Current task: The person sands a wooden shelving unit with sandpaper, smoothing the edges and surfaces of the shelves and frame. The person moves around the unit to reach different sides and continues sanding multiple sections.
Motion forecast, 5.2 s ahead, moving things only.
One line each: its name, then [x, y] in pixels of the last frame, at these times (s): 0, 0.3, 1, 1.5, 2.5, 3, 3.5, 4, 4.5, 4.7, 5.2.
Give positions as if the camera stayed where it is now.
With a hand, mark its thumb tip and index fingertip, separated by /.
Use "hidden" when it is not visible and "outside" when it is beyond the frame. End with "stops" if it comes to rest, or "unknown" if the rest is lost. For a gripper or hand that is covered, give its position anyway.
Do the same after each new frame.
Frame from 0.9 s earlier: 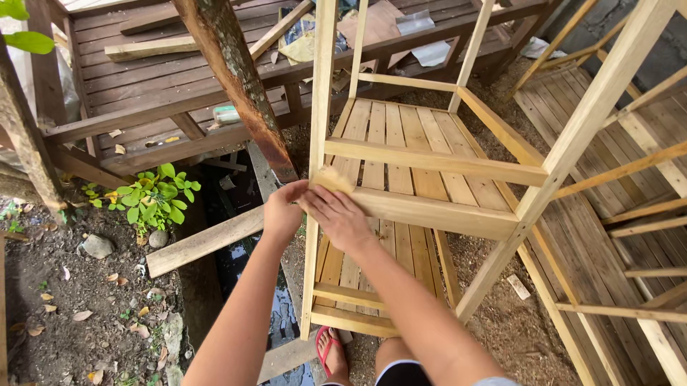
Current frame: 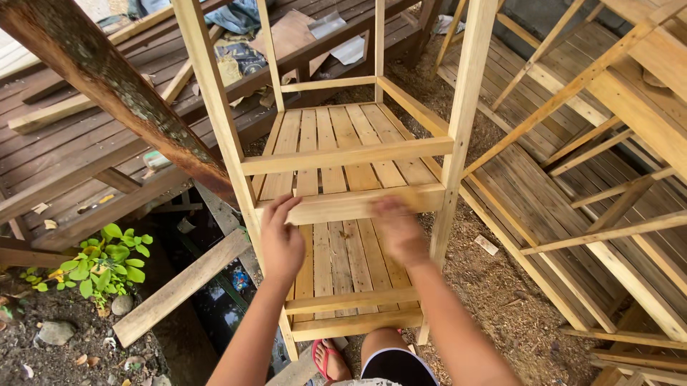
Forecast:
sandpaper sheet, tan back and dark grit: [398, 200] [476, 204] [389, 223] [397, 217] [396, 192] [389, 205] [407, 203] [412, 197] [408, 199] [339, 222] [390, 217]
left hand: [288, 231]/[299, 202] [335, 224]/[338, 197] [384, 237]/[410, 217] [388, 230]/[413, 212] [399, 198]/[402, 186] [395, 219]/[401, 192] [404, 218]/[417, 190] [417, 214]/[418, 184] [414, 211]/[417, 185] [351, 229]/[344, 206] [376, 214]/[393, 211]
right hand: [389, 222]/[372, 208] [482, 217]/[469, 222] [450, 209]/[440, 209] [444, 214]/[421, 230] [419, 207]/[400, 224] [434, 207]/[404, 207] [434, 201]/[415, 192] [435, 200]/[413, 193] [430, 200]/[409, 196] [432, 199]/[406, 209] [434, 204]/[404, 202]

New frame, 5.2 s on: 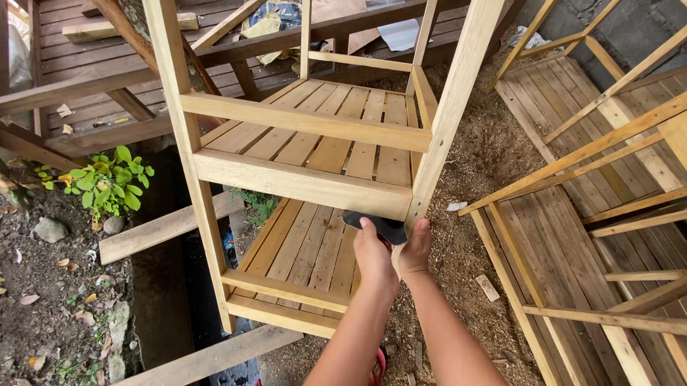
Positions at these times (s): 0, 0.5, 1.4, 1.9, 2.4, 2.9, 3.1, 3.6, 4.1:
sandpaper sheet, tan back and dark grit: [376, 225] [378, 224] [360, 236] [301, 194] [207, 179] [206, 181] [311, 180] [252, 179] [402, 268]
left hand: [360, 216]/[382, 219] [361, 216]/[382, 216] [367, 230]/[362, 225] [315, 196]/[284, 174] [231, 179]/[203, 165] [239, 182]/[218, 155] [335, 180]/[318, 160] [272, 178]/[242, 159] [392, 289]/[413, 265]
right hand: [428, 225]/[400, 214] [427, 221]/[397, 223] [433, 219]/[407, 213] [436, 218]/[407, 220] [436, 222]/[406, 231] [437, 220]/[407, 226] [440, 217]/[410, 219] [436, 220]/[405, 225] [463, 290]/[445, 298]

